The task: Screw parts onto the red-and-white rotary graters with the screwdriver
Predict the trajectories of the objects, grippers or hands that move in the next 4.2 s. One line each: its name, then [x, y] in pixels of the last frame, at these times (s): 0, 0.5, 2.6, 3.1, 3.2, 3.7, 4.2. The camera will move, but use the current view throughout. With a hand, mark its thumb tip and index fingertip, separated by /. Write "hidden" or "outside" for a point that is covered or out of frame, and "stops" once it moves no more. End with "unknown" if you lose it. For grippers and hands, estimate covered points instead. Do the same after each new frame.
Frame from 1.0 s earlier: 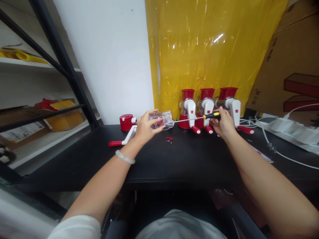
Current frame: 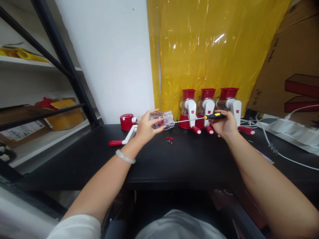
black and yellow screwdriver: [200, 118] [200, 118] [199, 124] [200, 124] [200, 124] [205, 119] [207, 115]
left hand: [164, 126]/[163, 120] [164, 125]/[162, 119] [169, 119]/[169, 125] [167, 123]/[168, 126] [164, 123]/[166, 126] [161, 122]/[158, 121] [166, 128]/[163, 126]
right hand: [221, 105]/[220, 113] [218, 107]/[219, 112] [213, 109]/[217, 114] [215, 109]/[217, 114] [214, 110]/[217, 115] [228, 106]/[227, 113] [232, 104]/[230, 112]

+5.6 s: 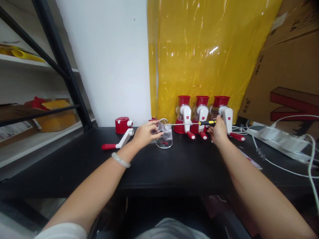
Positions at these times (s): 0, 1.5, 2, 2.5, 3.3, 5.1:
right hand: [216, 113]/[214, 120] [210, 116]/[211, 121] [209, 116]/[211, 121] [211, 117]/[211, 122] [209, 116]/[211, 122] [212, 115]/[210, 120]

